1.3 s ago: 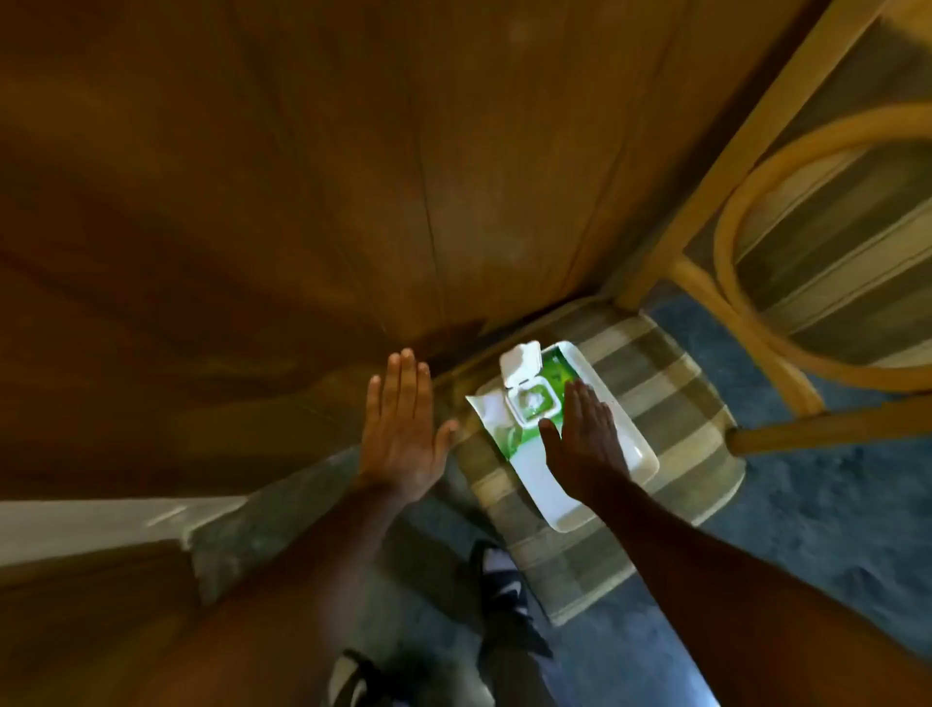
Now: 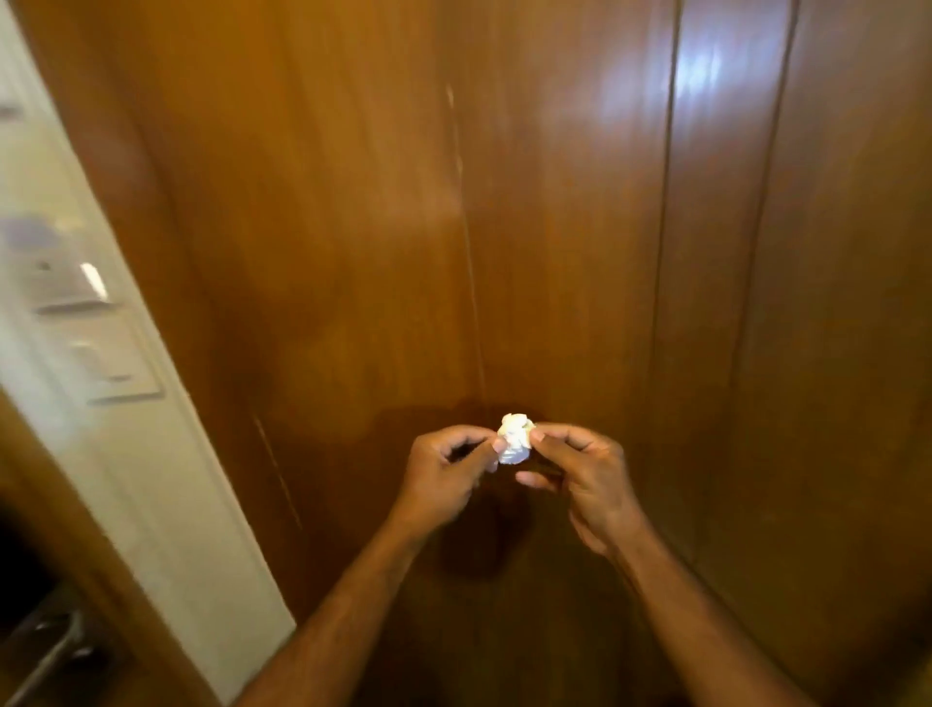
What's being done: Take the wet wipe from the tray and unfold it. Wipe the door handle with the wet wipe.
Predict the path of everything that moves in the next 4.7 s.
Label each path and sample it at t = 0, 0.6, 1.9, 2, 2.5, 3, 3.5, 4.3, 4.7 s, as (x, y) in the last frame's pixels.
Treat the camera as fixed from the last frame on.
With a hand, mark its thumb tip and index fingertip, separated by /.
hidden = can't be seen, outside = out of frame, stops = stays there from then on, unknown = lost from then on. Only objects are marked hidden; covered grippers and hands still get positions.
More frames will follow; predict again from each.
white wet wipe: (514, 439) (457, 401) outside outside (13, 674) (17, 652) (29, 640) outside outside
left hand: (486, 438)/(496, 434) (344, 387)/(367, 386) outside outside outside outside outside outside outside
right hand: (531, 430)/(523, 428) (530, 387)/(535, 375) outside/(17, 702) outside (10, 690)/(63, 644) (37, 646)/(84, 595) (36, 669)/(97, 619) outside/(42, 595) outside

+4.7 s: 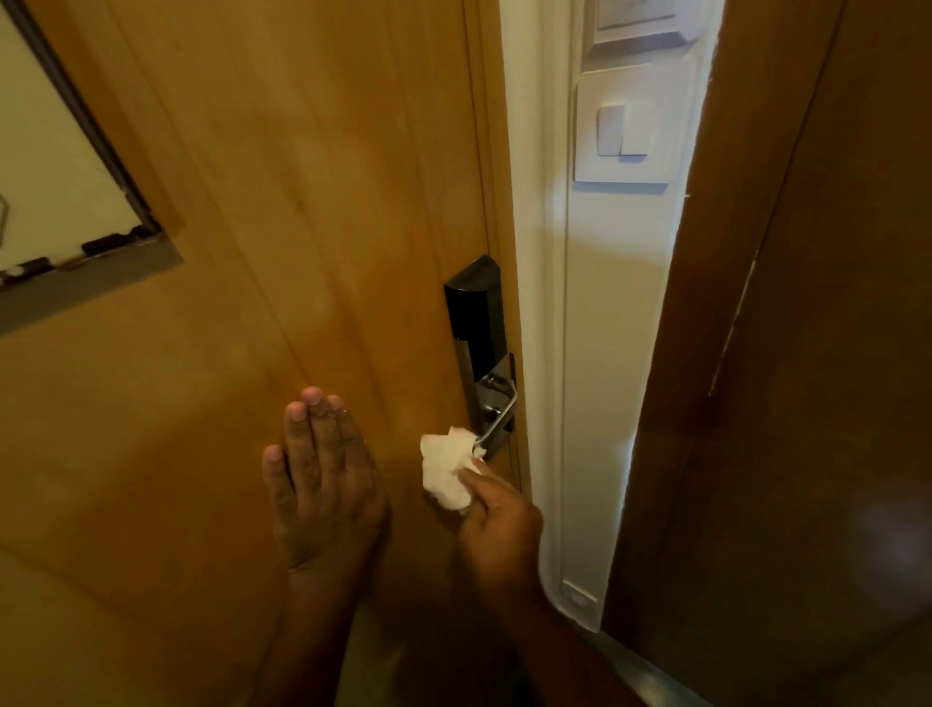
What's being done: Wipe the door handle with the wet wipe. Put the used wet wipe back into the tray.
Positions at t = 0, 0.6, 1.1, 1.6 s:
white wet wipe: (450, 466) outside outside outside
left hand: (345, 440)/(320, 393) (798, 651)/(787, 563) outside outside
right hand: (472, 499)/(463, 470) outside outside outside

